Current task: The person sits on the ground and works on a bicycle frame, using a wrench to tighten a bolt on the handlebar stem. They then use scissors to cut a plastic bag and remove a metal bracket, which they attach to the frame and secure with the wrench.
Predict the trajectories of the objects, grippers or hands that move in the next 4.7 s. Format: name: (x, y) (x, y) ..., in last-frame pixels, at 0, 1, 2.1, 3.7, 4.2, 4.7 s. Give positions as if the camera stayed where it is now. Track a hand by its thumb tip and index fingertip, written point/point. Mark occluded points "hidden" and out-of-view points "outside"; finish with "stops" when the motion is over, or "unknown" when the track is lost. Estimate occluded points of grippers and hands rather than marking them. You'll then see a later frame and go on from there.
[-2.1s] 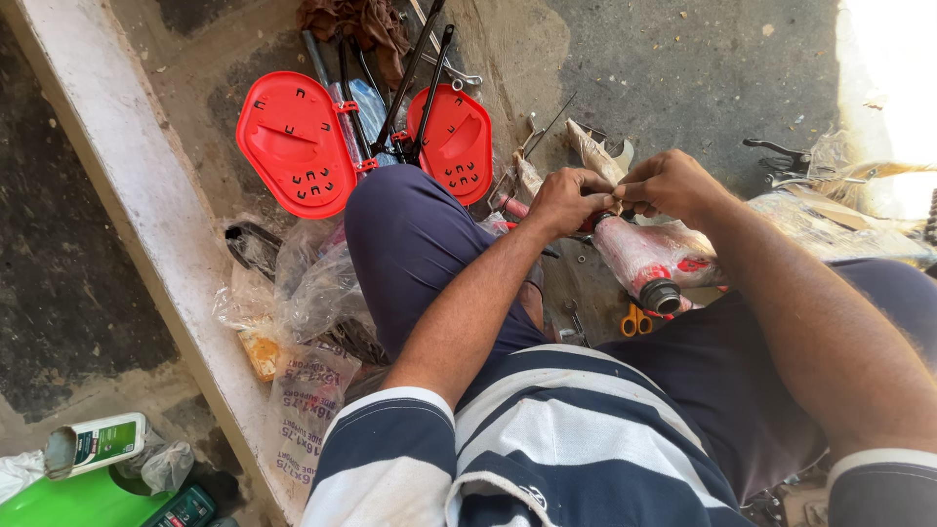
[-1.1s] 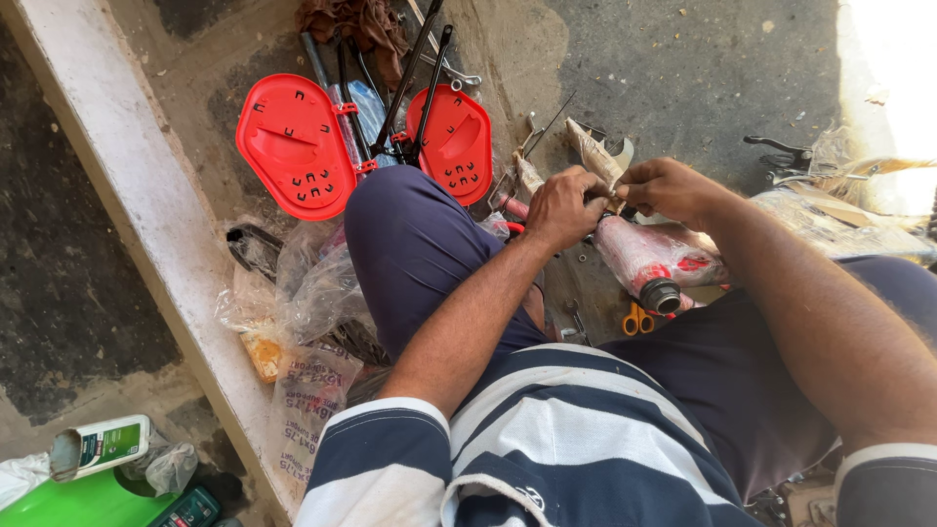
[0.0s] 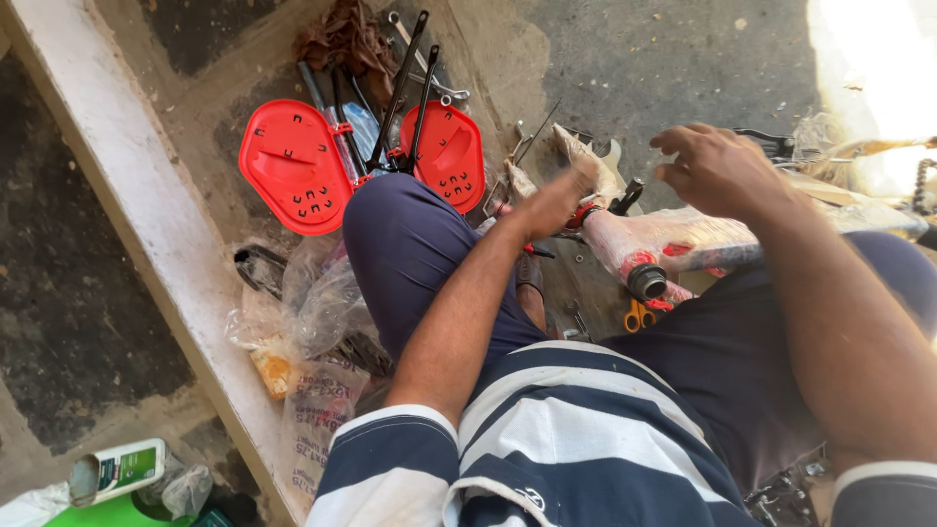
wrapped red bicycle frame with fork: (703, 239) outside (819, 89) outside outside outside
left hand: (591, 178)/(587, 159) (627, 208)/(615, 154) (669, 189)/(659, 142) (644, 403)/(662, 372) (636, 409)/(690, 374) (630, 354)/(650, 324)
right hand: (654, 170)/(658, 142) (774, 155)/(798, 113) (722, 205)/(757, 168) unknown

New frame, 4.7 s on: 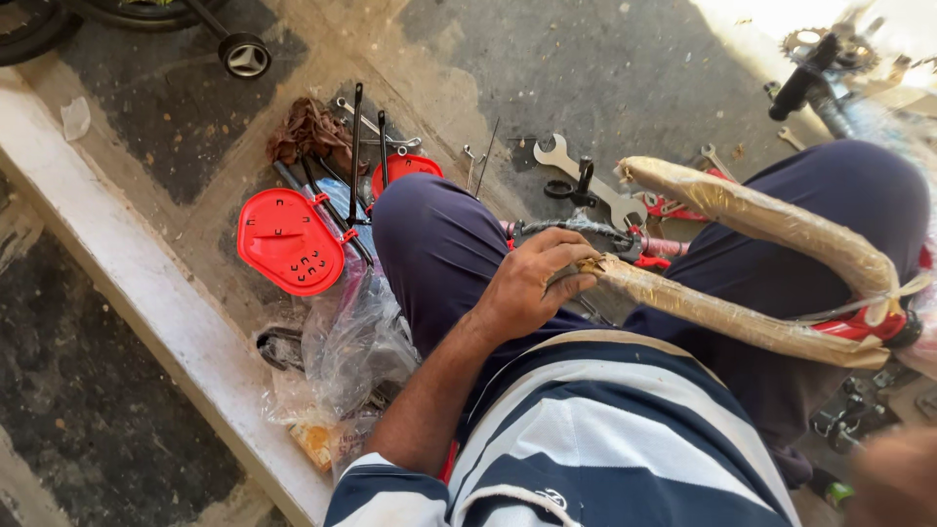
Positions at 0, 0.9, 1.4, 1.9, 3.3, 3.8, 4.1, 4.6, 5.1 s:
wrapped red bicycle frame with fork: (922, 278) (868, 311) (877, 319) (880, 320) (870, 317) (873, 311) (882, 311) (915, 260) outside
small scrap of brown wrapping paper: (583, 268) (540, 317) (555, 264) (513, 234) (565, 277) (422, 336) (363, 360) (289, 390) hidden
left hand: (593, 285)/(595, 253) (546, 321)/(550, 316) (577, 264)/(571, 262) (528, 232)/(523, 237) (576, 279)/(573, 272) (583, 262)/(578, 298) (449, 241)/(470, 235) (278, 377)/(296, 403) (524, 187)/(514, 152)
right hand: (832, 285)/(894, 241) (597, 278)/(603, 238) (596, 279)/(600, 239) (598, 281)/(604, 243) (596, 290)/(598, 249) (599, 289)/(594, 249) (596, 294)/(592, 253) (597, 292)/(596, 252) (660, 189)/(687, 137)

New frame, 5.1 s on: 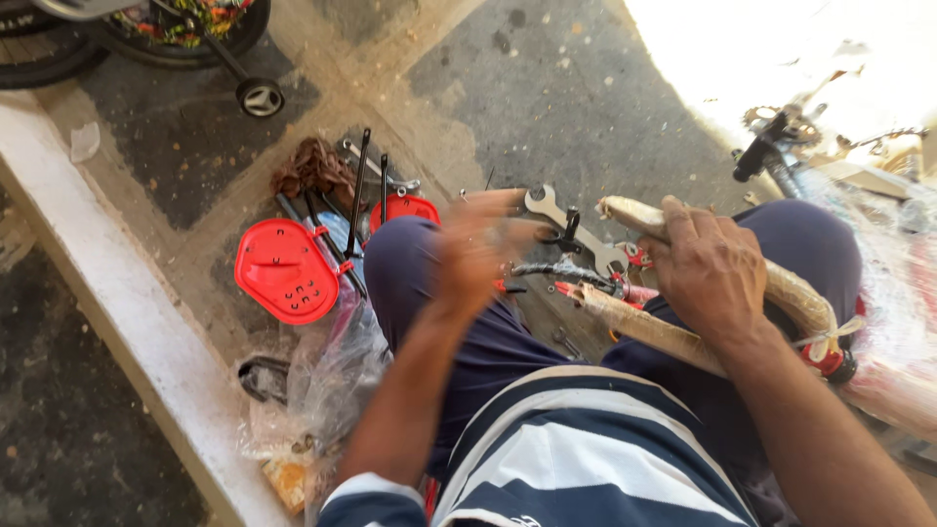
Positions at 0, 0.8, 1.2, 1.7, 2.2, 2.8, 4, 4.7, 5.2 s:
wrapped red bicycle frame with fork: (900, 329) (884, 322) (817, 353) (828, 353) (869, 337) (890, 324) (888, 316) (887, 314) (893, 318)
left hand: (519, 229)/(512, 197) (604, 222)/(594, 216) (608, 227)/(610, 226) (606, 235)/(606, 236) (612, 248)/(599, 244) (600, 238)/(609, 247) (606, 237)/(615, 249) (583, 252)/(596, 222) (599, 248)/(606, 235)
right hand: (642, 240)/(666, 196) (645, 246)/(661, 214) (650, 251)/(663, 217) (648, 254)/(658, 222) (629, 253)/(649, 221) (633, 253)/(639, 218) (638, 251)/(633, 215) stops

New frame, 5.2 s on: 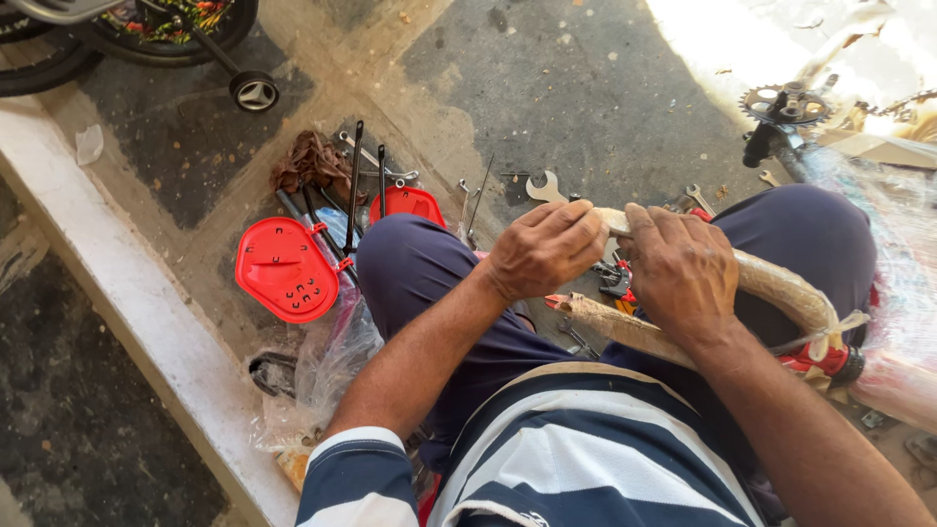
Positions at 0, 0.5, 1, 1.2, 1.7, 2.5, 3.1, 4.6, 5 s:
wrapped red bicycle frame with fork: (905, 322) (901, 327) (902, 316) (904, 317) (895, 314) (905, 316) (906, 317) (917, 321) (922, 310)
crumpled piece of brown wrapping paper: (603, 220) (599, 204) (605, 193) (587, 184) (555, 265) (587, 239) (591, 231) (577, 225) (594, 184)
left hand: (592, 246)/(599, 233) (597, 187)/(594, 186) (604, 201)/(604, 213) (588, 180)/(594, 180) (550, 254)/(570, 245) (607, 223)/(602, 216) (598, 234)/(599, 230) (594, 213)/(587, 209) (611, 186)/(607, 184)
right hand: (625, 240)/(631, 207) (622, 242)/(629, 207) (619, 244)/(631, 207) (621, 244)/(631, 208) (627, 242)/(634, 203) (632, 243)/(633, 204) stops

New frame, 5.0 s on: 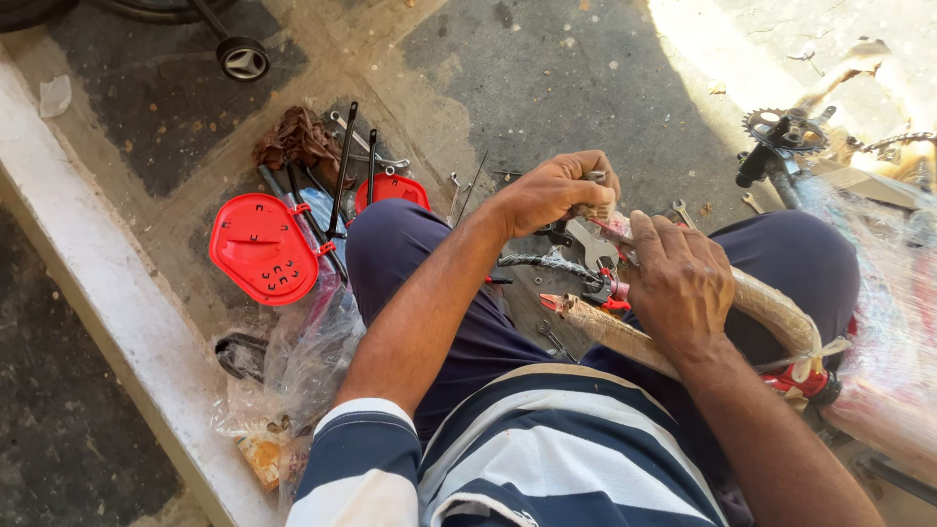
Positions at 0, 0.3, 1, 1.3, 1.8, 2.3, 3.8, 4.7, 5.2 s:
wrapped red bicycle frame with fork: (893, 344) (891, 344) (894, 344) (895, 349) (897, 346) (887, 342) (655, 323) outside (872, 268)
crumpled piece of brown wrapping paper: (594, 193) (598, 196) (614, 212) (598, 224) (572, 244) (546, 264) (236, 387) hidden hidden
left hand: (611, 197)/(606, 194) (615, 203)/(616, 198) (629, 227)/(610, 211) (617, 238)/(616, 208) (614, 299)/(606, 296) (570, 228)/(562, 237) (269, 352)/(281, 369) (396, 155)/(390, 106) (698, 385)/(720, 282)
right hand: (633, 257)/(636, 215) (626, 257)/(635, 217) (631, 253)/(638, 217) (635, 253)/(636, 217) (631, 259)/(636, 217) (641, 252)/(634, 210) (614, 235)/(622, 225) outside outside

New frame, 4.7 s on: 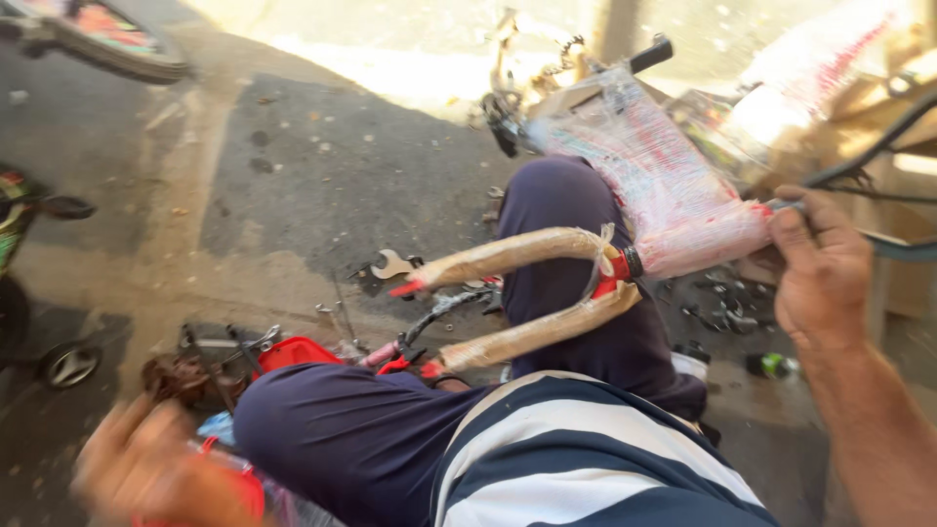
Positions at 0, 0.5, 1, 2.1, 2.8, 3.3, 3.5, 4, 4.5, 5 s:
wrapped red bicycle frame with fork: (659, 176) (566, 207) (502, 218) (425, 205) (408, 212) (387, 212) (385, 216) (366, 201) (372, 211) (404, 205)
red pliers with dark handles: hidden hidden hidden (420, 324) (420, 324) (420, 324) (420, 324) (447, 333) (476, 342) (505, 352)
left hand: (176, 424)/(135, 391) (561, 370)/(510, 280) (521, 387)/(482, 320) (454, 311)/(421, 304) (406, 321)/(371, 292) (385, 260)/(362, 265) (381, 274)/(359, 279) (376, 294)/(347, 300) (383, 294)/(351, 299) (395, 274)/(365, 269)
right hand: (786, 211)/(778, 197) (648, 197)/(625, 181) (503, 244)/(503, 225) (398, 308)/(400, 265) (390, 332)/(357, 264) (400, 272)/(366, 237) (452, 236)/(445, 232) (472, 301)/(465, 290) (478, 257)/(476, 251) (518, 298)/(515, 294)

